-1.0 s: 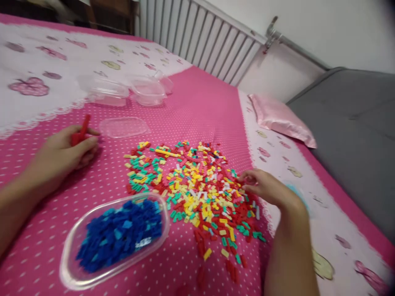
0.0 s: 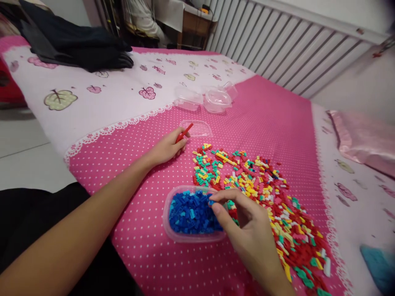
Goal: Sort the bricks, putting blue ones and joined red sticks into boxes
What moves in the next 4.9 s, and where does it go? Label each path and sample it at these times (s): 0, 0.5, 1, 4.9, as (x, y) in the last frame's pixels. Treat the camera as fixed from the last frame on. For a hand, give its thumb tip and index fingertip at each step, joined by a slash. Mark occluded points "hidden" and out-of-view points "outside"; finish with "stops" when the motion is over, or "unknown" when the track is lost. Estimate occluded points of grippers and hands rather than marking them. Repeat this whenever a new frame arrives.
right hand: (213, 203)/(210, 203) (210, 210)/(202, 211) (211, 206)/(202, 203) (312, 219)/(302, 216)

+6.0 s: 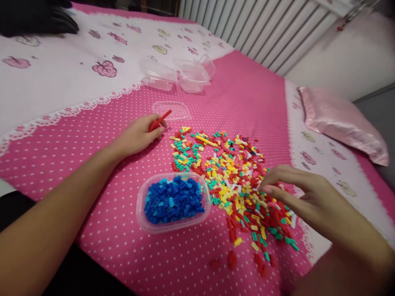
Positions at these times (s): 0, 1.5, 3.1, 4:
left hand: (167, 131)/(167, 130) (167, 130)/(166, 129) (169, 127)/(163, 115) unknown
right hand: (258, 189)/(260, 198) (237, 186)/(240, 188) (250, 182)/(235, 178) (236, 179)/(233, 178)

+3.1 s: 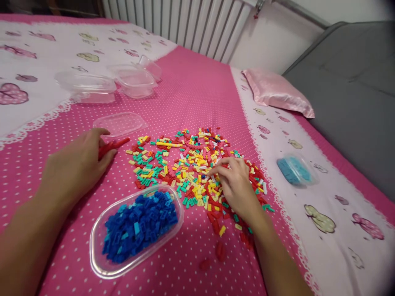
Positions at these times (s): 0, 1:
bunch of joined red brick sticks: (110, 148) (101, 154)
right hand: (217, 174)/(204, 175) (206, 175)/(203, 176)

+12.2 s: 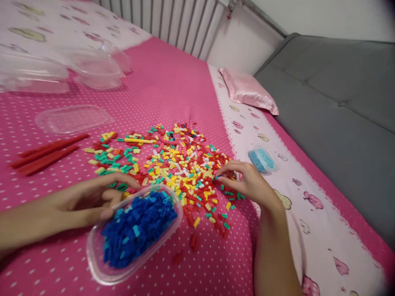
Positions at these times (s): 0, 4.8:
right hand: (217, 178)/(215, 179) (167, 166)/(159, 169)

